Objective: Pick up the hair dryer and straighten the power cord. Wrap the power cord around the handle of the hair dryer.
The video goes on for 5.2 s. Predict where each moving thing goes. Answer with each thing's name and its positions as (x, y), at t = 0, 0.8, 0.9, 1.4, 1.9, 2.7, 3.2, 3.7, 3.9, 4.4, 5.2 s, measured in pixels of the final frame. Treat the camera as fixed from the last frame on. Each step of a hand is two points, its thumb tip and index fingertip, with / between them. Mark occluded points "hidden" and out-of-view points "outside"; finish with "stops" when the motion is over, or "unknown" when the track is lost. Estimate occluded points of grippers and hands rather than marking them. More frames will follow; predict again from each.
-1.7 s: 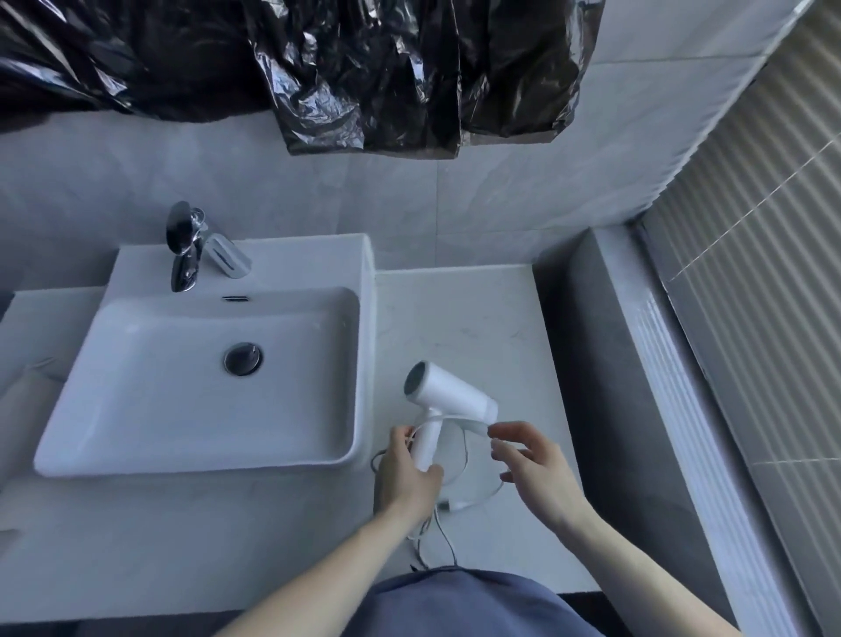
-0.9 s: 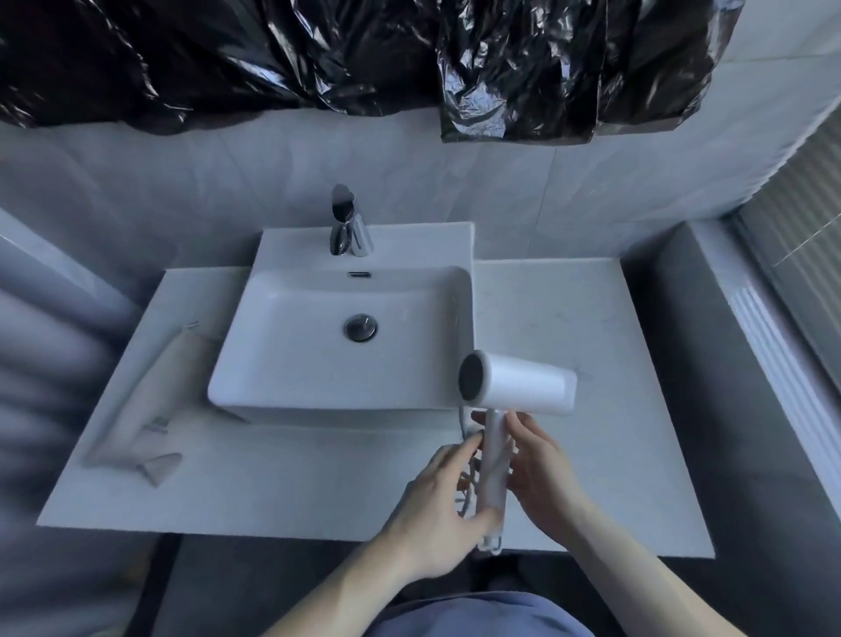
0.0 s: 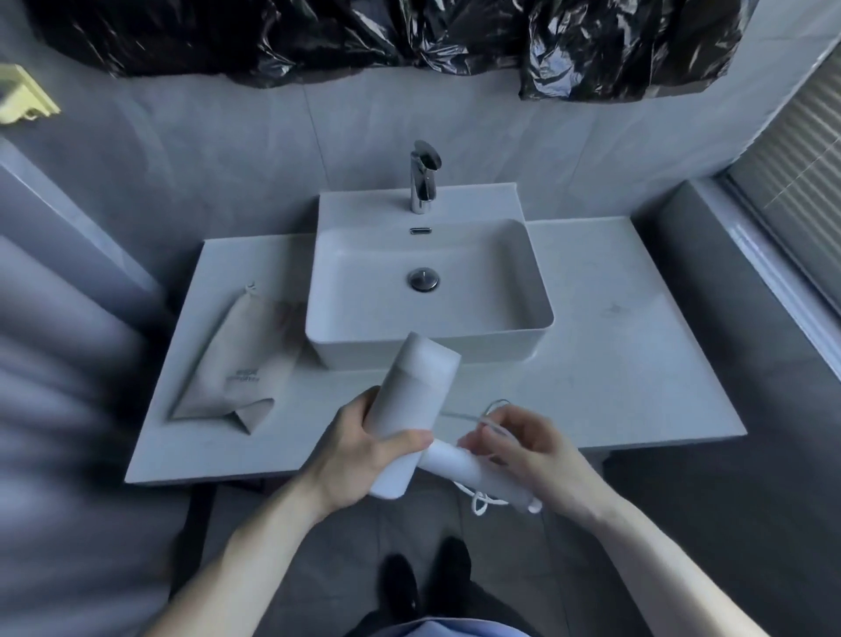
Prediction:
white hair dryer with cord: (420, 447) (245, 431) (253, 457) (242, 475) (274, 469) (258, 590) outside outside outside outside outside
left hand: (429, 432)/(413, 412) (202, 445)/(221, 408) (193, 478)/(223, 431) (171, 495)/(212, 470) (244, 479)/(266, 471) outside/(231, 623) outside outside outside outside outside
right hand: (484, 427)/(479, 441) (539, 630)/(560, 621) (501, 633)/(535, 607) (367, 551)/(376, 518) (406, 528)/(404, 544) (480, 579)/(481, 582) (480, 621)/(492, 608) (540, 617)/outside (493, 620)/(493, 616) outside outside

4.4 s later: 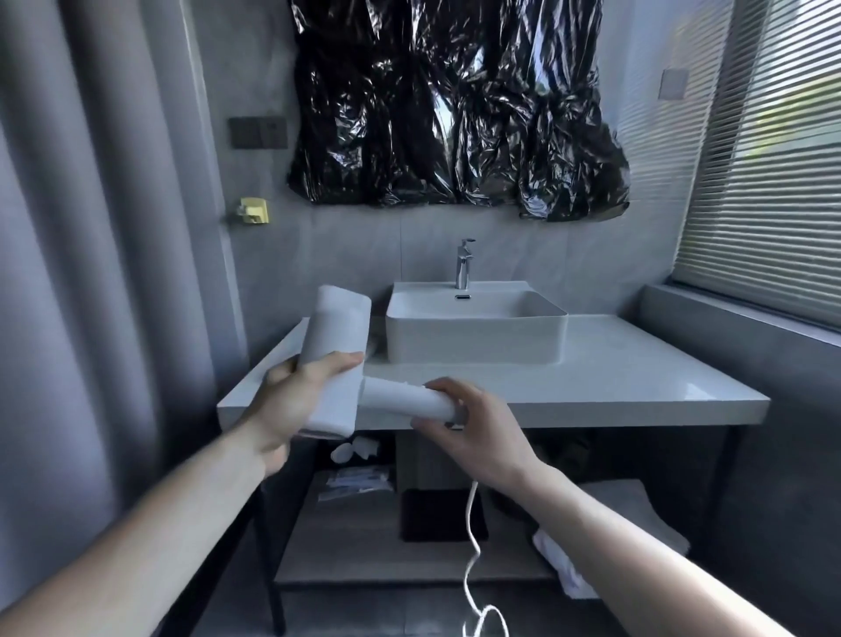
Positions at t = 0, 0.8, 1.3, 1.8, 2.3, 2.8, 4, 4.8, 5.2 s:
white hair dryer with cord: (361, 391) (391, 401) (358, 362) (338, 340) (375, 388) (376, 398) (308, 340) (356, 397) (353, 392)
left hand: (362, 356)/(356, 363) (386, 433)/(365, 417) (358, 384)/(359, 381) (341, 355)/(333, 356) (374, 408)/(356, 403) (367, 427)/(369, 414) (311, 355)/(309, 357) (352, 420)/(335, 412) (341, 425)/(361, 417)
right hand: (414, 420)/(422, 390) (464, 382)/(462, 429) (500, 376)/(474, 393) (454, 427)/(447, 453) (449, 386)/(487, 410) (483, 345)/(499, 368) (454, 403)/(457, 447) (480, 343)/(481, 357) (485, 331)/(521, 361)

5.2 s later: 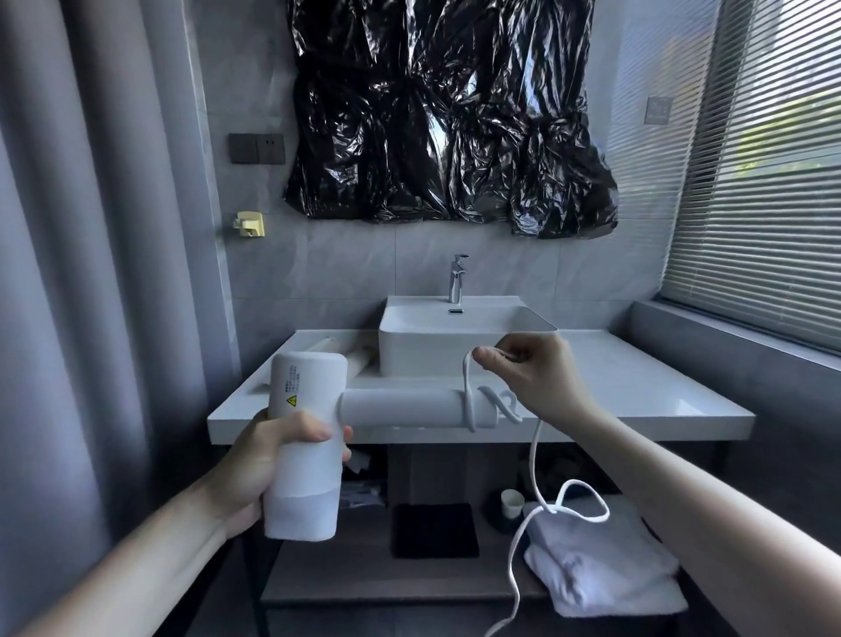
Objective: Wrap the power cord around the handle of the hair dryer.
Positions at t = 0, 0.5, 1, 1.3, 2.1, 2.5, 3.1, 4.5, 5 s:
white hair dryer with cord: (343, 407) (283, 323) (270, 334) (313, 346) (331, 382) (355, 410) (356, 412) (329, 378) (323, 393)
left hand: (330, 440)/(350, 432) (281, 351)/(296, 344) (268, 356)/(279, 357) (309, 368)/(317, 365) (336, 403)/(316, 400) (350, 433)/(335, 428) (353, 433)/(342, 425) (325, 405)/(336, 403) (323, 413)/(310, 406)
right hand: (473, 348)/(508, 378) (482, 429)/(503, 468) (493, 509)/(516, 528) (435, 413)/(430, 415) (441, 421)/(473, 448) (474, 363)/(481, 389) (444, 395)/(463, 419) (459, 422)/(441, 457) (464, 419)/(489, 460)

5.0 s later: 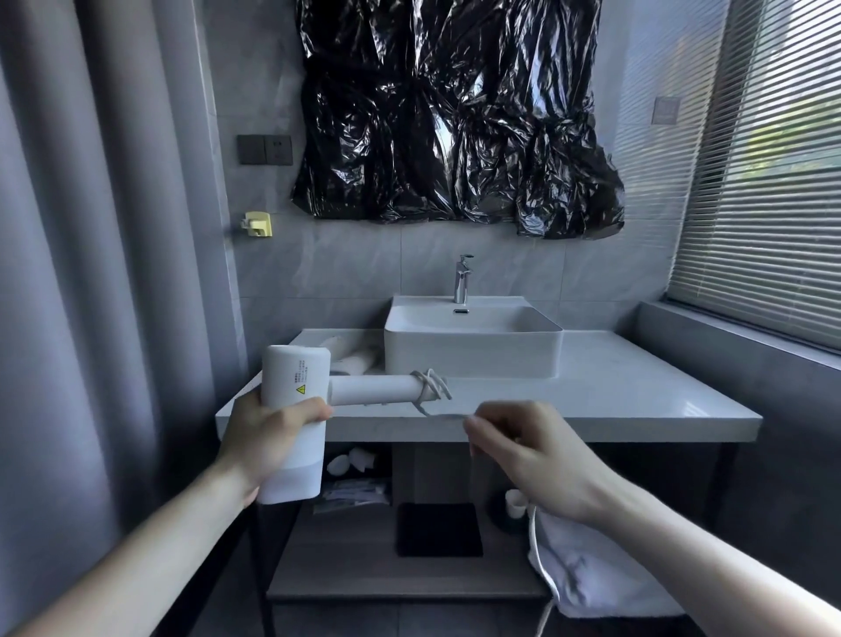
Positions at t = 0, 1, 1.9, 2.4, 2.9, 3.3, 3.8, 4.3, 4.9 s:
white hair dryer with cord: (330, 390) (361, 414) (330, 391) (360, 429) (355, 418) (340, 386) (323, 393) (365, 440) (364, 440)
left hand: (330, 409)/(317, 402) (351, 448)/(363, 429) (329, 413)/(320, 405) (357, 459)/(344, 446) (347, 449)/(357, 432) (335, 418)/(347, 410) (325, 413)/(312, 408) (364, 465)/(341, 454) (354, 486)/(350, 469)
right hand: (468, 417)/(492, 457) (467, 379)/(481, 410) (458, 438)/(489, 475) (479, 372)/(499, 398) (468, 388)/(483, 430) (473, 420)/(462, 471) (471, 449)/(472, 480) (473, 429)/(458, 430) (475, 406)/(482, 418)

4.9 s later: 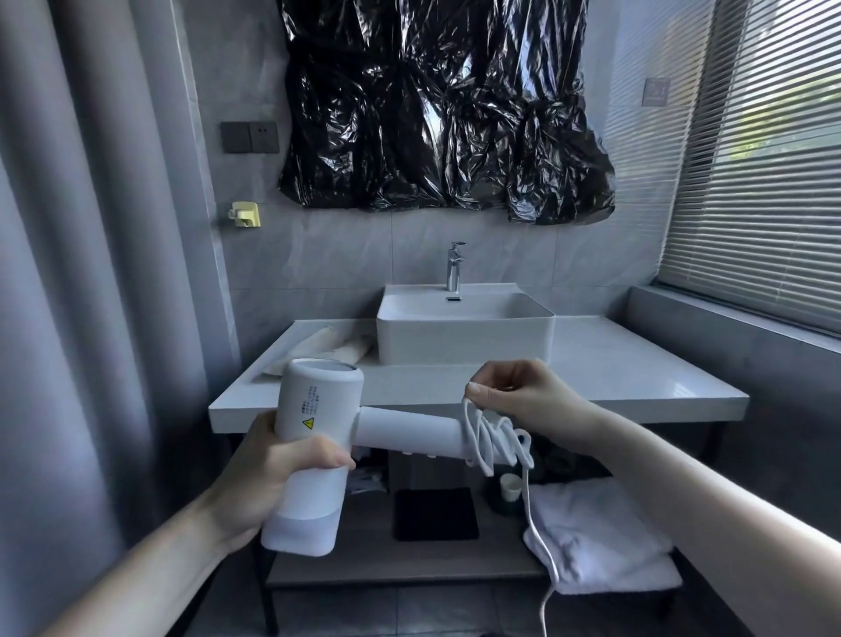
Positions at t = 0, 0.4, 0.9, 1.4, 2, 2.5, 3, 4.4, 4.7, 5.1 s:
white hair dryer with cord: (356, 427) (333, 394) (307, 387) (346, 428) (354, 443) (332, 417) (318, 456) (327, 616) (291, 600) outside
left hand: (346, 471)/(343, 456) (327, 430)/(340, 416) (311, 413)/(301, 409) (345, 457)/(328, 441) (346, 483)/(343, 466) (326, 460)/(338, 444) (320, 484)/(309, 476) outside outside/(299, 615) outside
right hand: (467, 390)/(474, 402) (454, 403)/(442, 426) (448, 464)/(467, 499) (458, 413)/(480, 433) (459, 386)/(484, 409) (465, 429)/(454, 465) (451, 525)/(470, 557) (449, 605)/outside outside outside

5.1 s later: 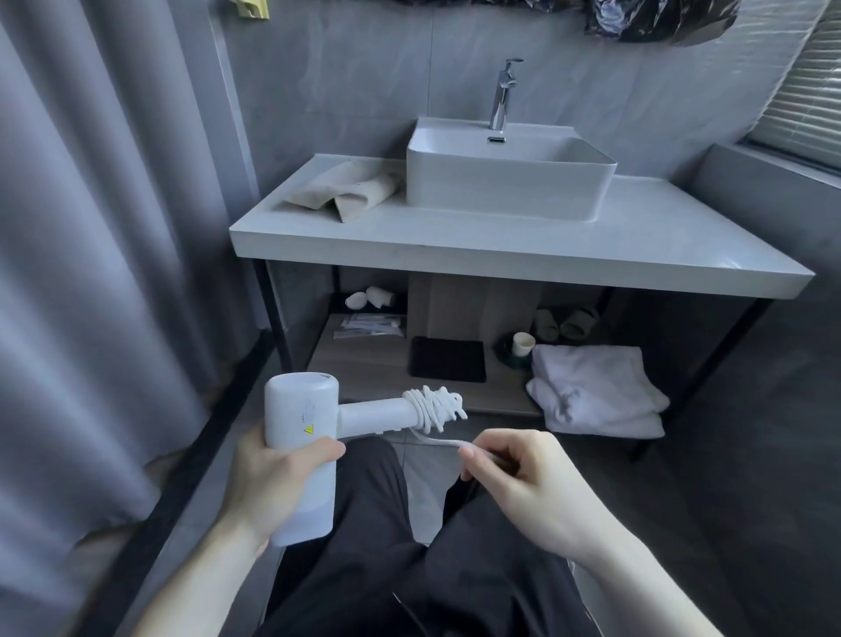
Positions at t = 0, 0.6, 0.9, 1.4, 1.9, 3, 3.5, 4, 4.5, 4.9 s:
white hair dryer with cord: (338, 420) (376, 450) (379, 459) (342, 407) (316, 399) (384, 463) (376, 447) (326, 399) (329, 404) (358, 431)
left hand: (339, 447)/(325, 438) (371, 482)/(360, 454) (373, 497)/(375, 475) (335, 450)/(357, 436) (322, 425)/(319, 411) (378, 499)/(357, 486) (370, 491)/(367, 476) (332, 438)/(331, 414) (332, 431)/(319, 421) (357, 461)/(339, 444)
right hand: (465, 444)/(477, 484) (465, 391)/(488, 411) (470, 382)/(498, 413) (462, 424)/(484, 463) (455, 445)/(469, 484) (488, 373)/(499, 396) (478, 391)/(482, 427) (464, 440)/(461, 477) (460, 461)/(477, 500) (466, 437)/(491, 462)

